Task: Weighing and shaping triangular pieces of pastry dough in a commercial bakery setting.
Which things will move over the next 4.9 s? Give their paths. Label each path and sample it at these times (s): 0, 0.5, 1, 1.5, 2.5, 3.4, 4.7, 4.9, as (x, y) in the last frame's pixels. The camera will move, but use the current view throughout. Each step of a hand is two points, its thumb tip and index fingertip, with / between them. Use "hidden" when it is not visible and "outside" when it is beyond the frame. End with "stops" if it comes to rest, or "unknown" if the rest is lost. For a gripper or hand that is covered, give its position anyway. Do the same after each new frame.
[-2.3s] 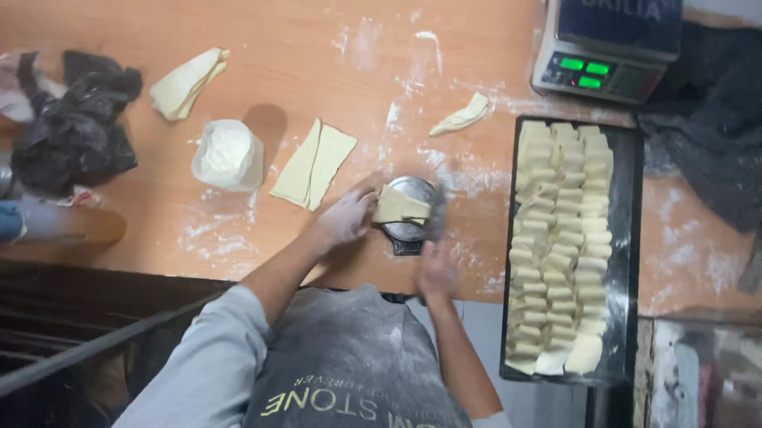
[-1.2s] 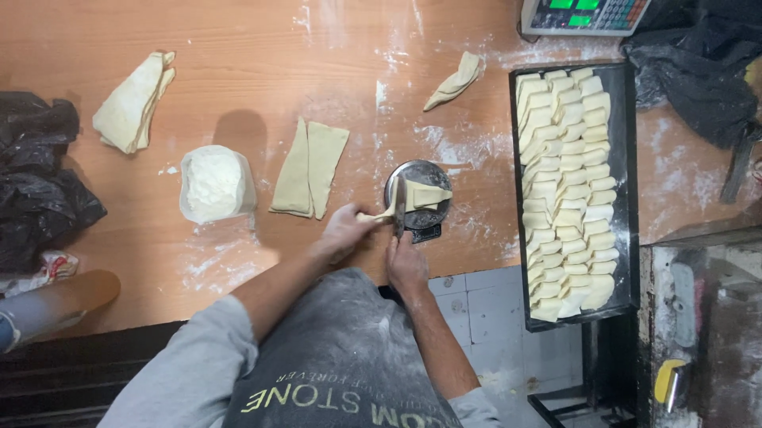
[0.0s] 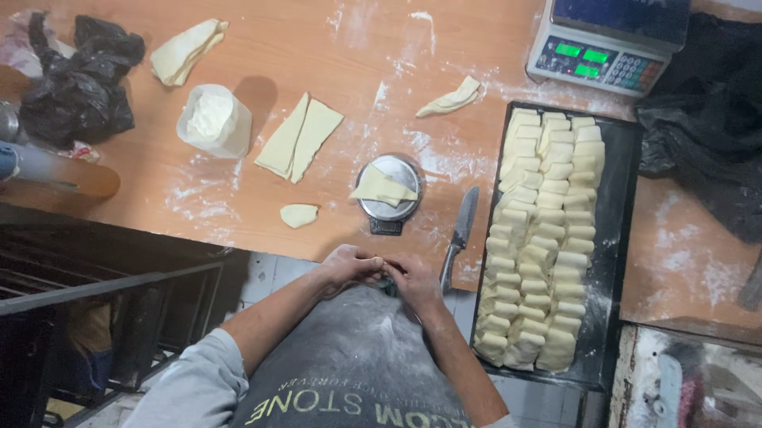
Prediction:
dough triangle: (382, 188) (371, 196) (378, 191) (378, 191) (382, 193) (420, 207) (650, 177) (640, 157)
small dough trimming: (376, 263) (343, 257) hidden hidden hidden (341, 238) stops
left hand: (381, 261)/(383, 267) (344, 264)/(340, 258) (331, 242)/(329, 236) (365, 216)/(361, 200) (362, 206)/(372, 185) (413, 196)/(417, 192) (657, 169)/(670, 153) (551, 185)/(554, 175)
right hand: (386, 265)/(387, 255) (385, 206)/(382, 188) (401, 264)/(405, 252) (419, 250)/(426, 240) (404, 212)/(414, 203) (450, 217)/(449, 210) (654, 189)/(672, 183) (613, 159)/(621, 151)

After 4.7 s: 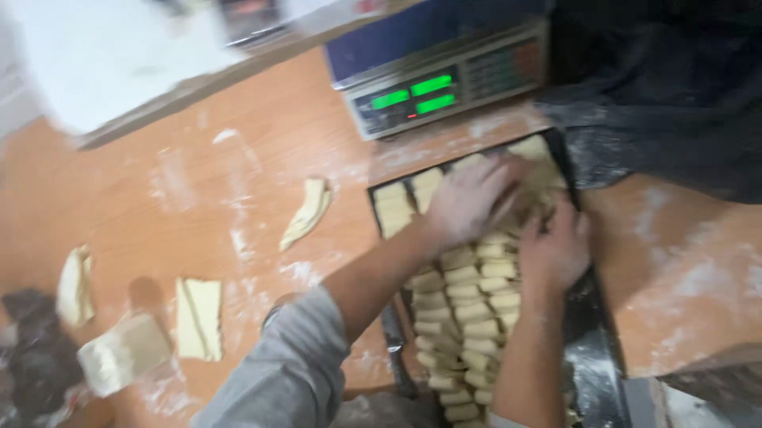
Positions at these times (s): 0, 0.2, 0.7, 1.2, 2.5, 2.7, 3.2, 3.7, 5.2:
dough triangle: (538, 178) (501, 159) stops
dough triangle: (207, 314) (207, 314) (131, 299) (85, 409) (176, 373) stops
flat dough scrap: (216, 354) (216, 354) (216, 354) hidden (212, 357) (219, 354) (221, 356) (214, 388) (250, 412)
small dough trimming: (233, 372) (233, 372) (233, 372) (233, 372) (233, 372) (233, 372) (233, 372) (239, 356) hidden
left hand: (514, 195)/(519, 168) (369, 286)/(371, 267) (140, 423)/(146, 410) (107, 417)/(114, 393) (168, 400)/(149, 383) (177, 406)/(157, 386) (174, 402)/(167, 386) outside/(169, 412) outside/(230, 426)
right hand: (536, 210)/(555, 194) (441, 213)/(449, 194) (132, 287)/(137, 251) outside/(56, 412) (249, 357)/(274, 344) (284, 384)/(306, 369) outside/(197, 404) (177, 400)/(189, 383) outside

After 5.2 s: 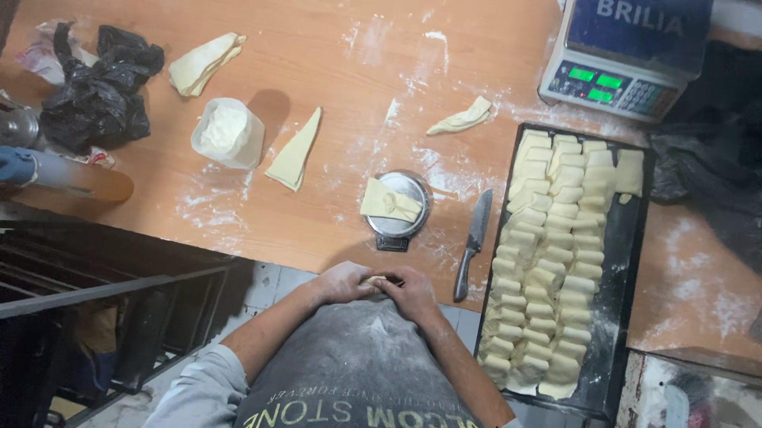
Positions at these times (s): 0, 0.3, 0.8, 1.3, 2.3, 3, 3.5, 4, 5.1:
dough triangle: (389, 202) (389, 202) (389, 202) (362, 196) (377, 197) (409, 219) (583, 216) (680, 193) (613, 184)
flat dough scrap: (375, 281) (377, 282) (358, 254) (304, 230) stops
left hand: (377, 291)/(382, 275) (374, 288)/(367, 283) (345, 256)/(349, 253) (353, 212)/(353, 203) (368, 233)/(378, 200) (383, 216)/(378, 201) (568, 181)/(567, 185) (651, 190)/(668, 168) (292, 180)/(285, 170)
right hand: (377, 283)/(378, 274) (375, 284)/(376, 275) (393, 214)/(396, 210) (366, 216)/(375, 207) (406, 211)/(415, 206) (455, 242)/(458, 237) (566, 225)/(572, 218) (653, 211)/(684, 216) (343, 214)/(352, 195)

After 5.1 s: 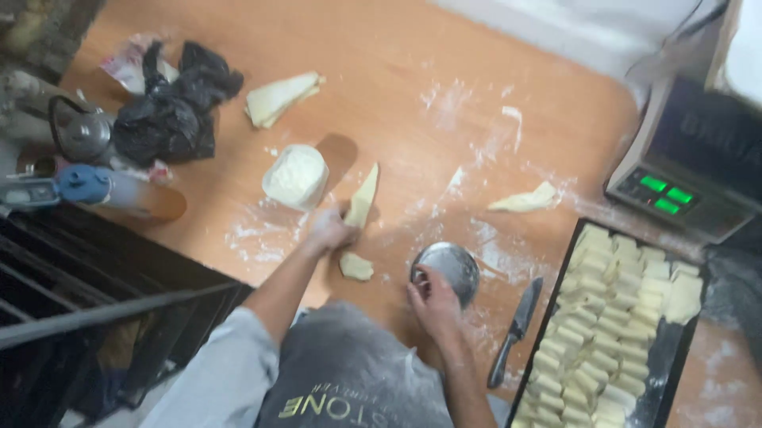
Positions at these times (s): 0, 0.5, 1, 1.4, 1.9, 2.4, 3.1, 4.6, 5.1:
dough triangle: (361, 202) (360, 258) (313, 243) (366, 286) (448, 284) (438, 271) stops
dough triangle: hidden hidden (360, 263) (375, 249) (395, 231) stops
flat dough scrap: (356, 266) (356, 266) (356, 266) (356, 266) (356, 266) (356, 266) (349, 265) (386, 318) (404, 336)
left hand: (358, 233)/(349, 220) (356, 264)/(363, 256) (324, 240)/(324, 234) (398, 252)/(386, 246) (427, 242)/(413, 246) (373, 264)/(370, 252) (336, 272)/(344, 253) (386, 324)/(380, 315) (411, 347)/(408, 337)
right hand: (412, 282)/(421, 263) (352, 274)/(364, 262) (387, 255)/(402, 238) (380, 300)/(373, 285) (494, 325)/(496, 336) (470, 294)/(479, 288) (467, 337)/(478, 319) (389, 333)/(397, 325) (413, 355)/(418, 346)

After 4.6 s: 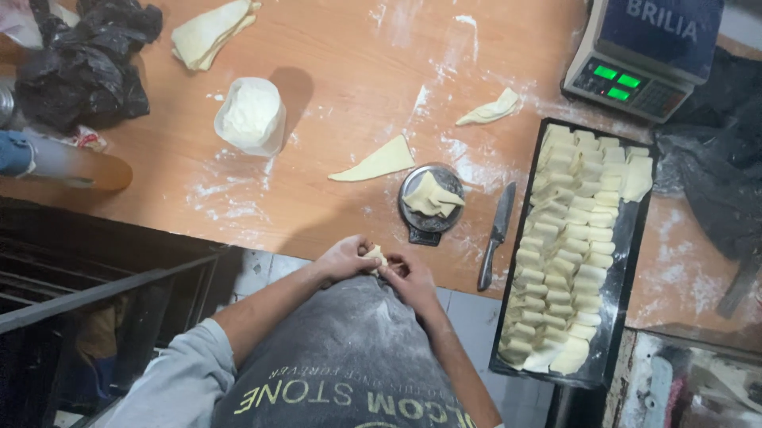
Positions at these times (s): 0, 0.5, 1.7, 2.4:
flat dough scrap: (375, 257) (398, 270) (355, 216) (355, 216)
left hand: (377, 262)/(370, 254) (406, 278)/(401, 270) (409, 220)/(406, 213) (378, 230)/(378, 225)
right hand: (383, 269)/(389, 260) (409, 284)/(412, 275) (455, 213)/(471, 183) (442, 203)/(445, 191)

